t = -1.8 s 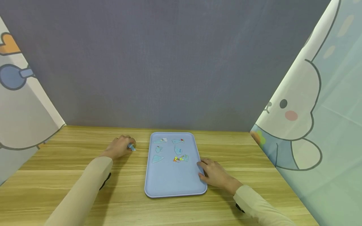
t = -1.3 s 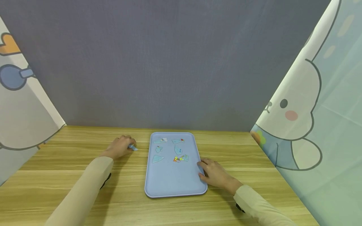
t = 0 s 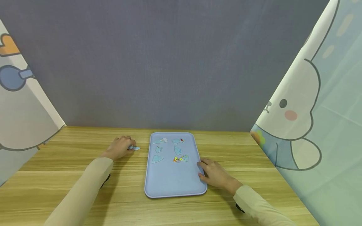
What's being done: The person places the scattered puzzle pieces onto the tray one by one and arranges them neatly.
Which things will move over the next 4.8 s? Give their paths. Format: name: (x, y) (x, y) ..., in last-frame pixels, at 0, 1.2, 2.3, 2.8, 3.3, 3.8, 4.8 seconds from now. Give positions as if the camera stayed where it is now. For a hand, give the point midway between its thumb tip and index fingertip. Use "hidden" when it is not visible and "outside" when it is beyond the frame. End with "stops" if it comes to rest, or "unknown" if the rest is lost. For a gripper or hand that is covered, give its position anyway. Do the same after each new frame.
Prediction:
light blue elongated puzzle piece: (135, 148) (139, 151) (149, 159) (154, 163) (158, 168) stops
left hand: (131, 152) (135, 156) (145, 162) (151, 167) (155, 172) stops

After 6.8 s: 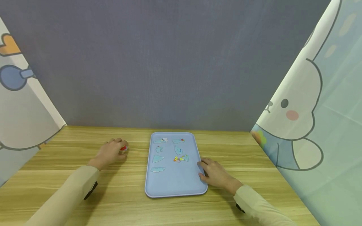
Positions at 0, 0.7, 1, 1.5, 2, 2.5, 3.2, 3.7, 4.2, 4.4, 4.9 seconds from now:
red puzzle piece: (124, 148) (123, 147) (123, 147) (123, 147) (123, 148) (123, 147) (123, 148) (124, 148) (127, 150) (129, 152) (137, 156)
left hand: (123, 153) (121, 150) (121, 150) (122, 150) (122, 150) (122, 150) (122, 151) (123, 151) (126, 153) (128, 155) (137, 160)

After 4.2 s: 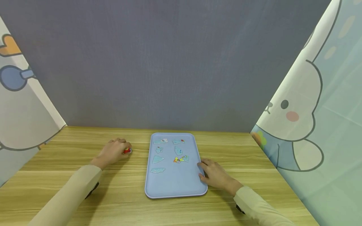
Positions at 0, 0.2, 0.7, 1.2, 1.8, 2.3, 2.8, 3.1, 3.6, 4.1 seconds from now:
red puzzle piece: (127, 151) (129, 152) (137, 157) (148, 162) (160, 169) (169, 170) (174, 170) (176, 169) stops
left hand: (126, 154) (128, 156) (137, 161) (148, 167) (162, 174) (170, 175) (176, 175) (178, 174) stops

